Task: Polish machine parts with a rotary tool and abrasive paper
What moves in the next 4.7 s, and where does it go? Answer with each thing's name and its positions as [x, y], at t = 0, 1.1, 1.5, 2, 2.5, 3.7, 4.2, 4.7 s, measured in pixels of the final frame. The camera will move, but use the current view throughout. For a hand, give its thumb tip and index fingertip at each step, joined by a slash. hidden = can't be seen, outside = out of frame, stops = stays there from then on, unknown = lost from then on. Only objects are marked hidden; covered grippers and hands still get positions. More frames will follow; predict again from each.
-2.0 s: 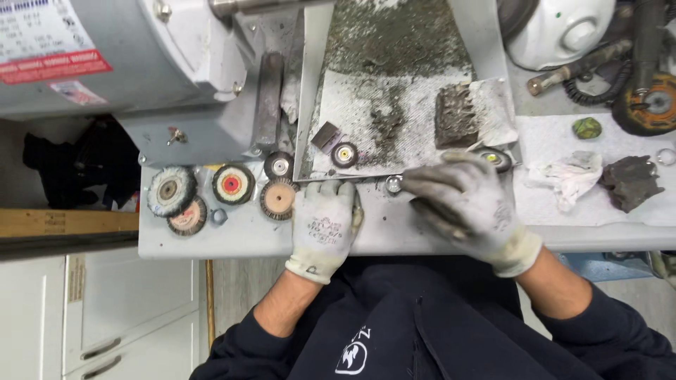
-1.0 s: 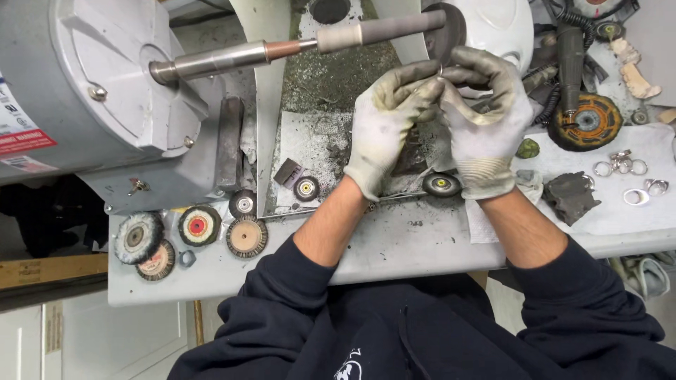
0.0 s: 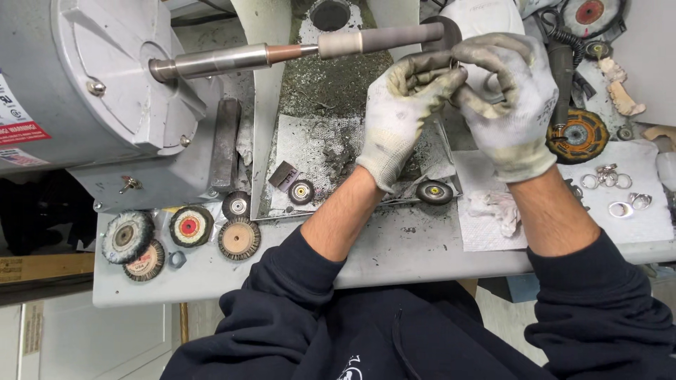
silver ring: [452, 64] [445, 33] [441, 35] [448, 37] [455, 40] hidden [280, 212] [337, 192]
left hand: [460, 79]/[450, 60] [451, 53]/[443, 39] [447, 54]/[442, 41] [435, 60]/[434, 49] [460, 56]/[449, 41] [364, 201]/[364, 178] [280, 216]/[272, 198] [340, 191]/[342, 180]
right hand: [455, 74]/[462, 51] [444, 37]/[449, 25] [436, 43]/[447, 25] [434, 49]/[449, 29] [450, 47]/[469, 33] [367, 191]/[373, 181] [327, 178]/[337, 147] [372, 157]/[415, 132]

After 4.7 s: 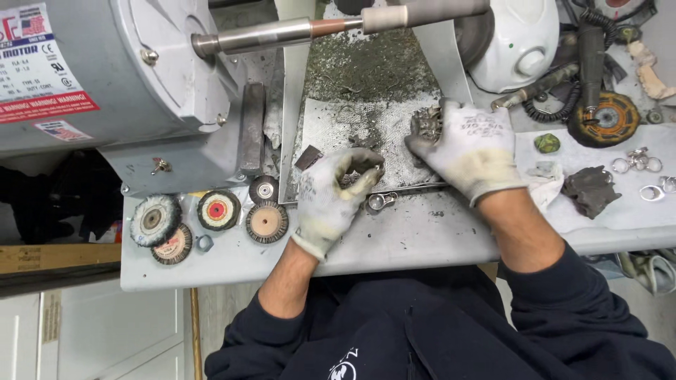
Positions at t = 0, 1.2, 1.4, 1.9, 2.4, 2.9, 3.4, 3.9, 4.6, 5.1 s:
silver ring: [375, 170] [477, 130] [487, 124] [488, 124] [486, 128] [472, 131] [403, 129] [455, 104] [494, 44] [497, 16]
grooved gray-brown polishing compound block: [427, 126] [473, 60] [482, 55] [480, 54] [476, 57] [464, 61] [436, 104] [438, 122] [440, 146] [440, 146]
left hand: [378, 169]/[380, 158] [462, 139]/[451, 132] [472, 133]/[458, 127] [475, 129]/[460, 126] [475, 133]/[458, 131] [458, 141]/[445, 136] [407, 141]/[392, 139] [444, 116]/[441, 105] [494, 59]/[484, 39] [486, 40]/[482, 19]
right hand: [405, 137]/[448, 112] [478, 47]/[477, 31] [489, 41]/[484, 30] [489, 39]/[482, 34] [484, 39]/[476, 43] [479, 47]/[467, 36] [418, 119]/[436, 72] [458, 112]/[465, 102] [510, 57]/[525, 24] [507, 15]/[509, 1]

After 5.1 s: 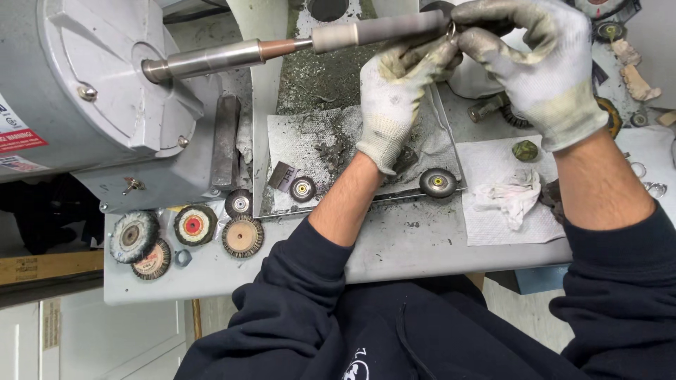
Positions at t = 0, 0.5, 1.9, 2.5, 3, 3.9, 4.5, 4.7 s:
silver ring: [452, 30] [445, 18] [447, 20] [447, 18] [441, 16] stops
left hand: [444, 53]/[441, 30] [444, 43]/[440, 29] [438, 50]/[423, 53] [439, 44]/[431, 32] [436, 44]/[426, 31] [430, 47]/[415, 31] stops
right hand: [459, 30]/[460, 15] [450, 20]/[495, 21] [438, 31]/[467, 6] [438, 37]/[454, 4] [436, 31]/[456, 10] [432, 26]/[464, 16] [436, 23]/[485, 14] [434, 25]/[478, 19]

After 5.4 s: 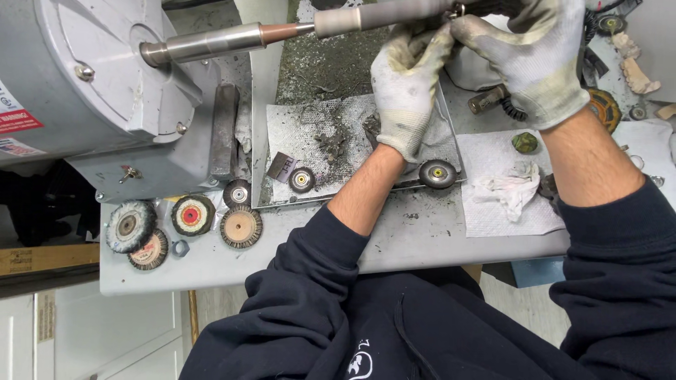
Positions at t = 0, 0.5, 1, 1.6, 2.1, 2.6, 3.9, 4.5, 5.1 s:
silver ring: [458, 9] [469, 108] [411, 142] [399, 140] [395, 142] [397, 151] [380, 143] [369, 148] [529, 182]
left hand: [449, 35]/[444, 29] [460, 117]/[450, 75] [403, 156]/[405, 125] [390, 143]/[397, 133] [397, 157]/[394, 123] [399, 164]/[393, 137] [365, 145]/[384, 147] [355, 159]/[375, 147] [175, 207]/[179, 189]
right hand: [456, 16]/[502, 2] [456, 125]/[475, 67] [420, 145]/[432, 110] [405, 145]/[417, 134] [403, 138]/[408, 136] [408, 141]/[418, 137] [395, 146]/[398, 143] [378, 159]/[380, 150] [491, 164]/[500, 158]

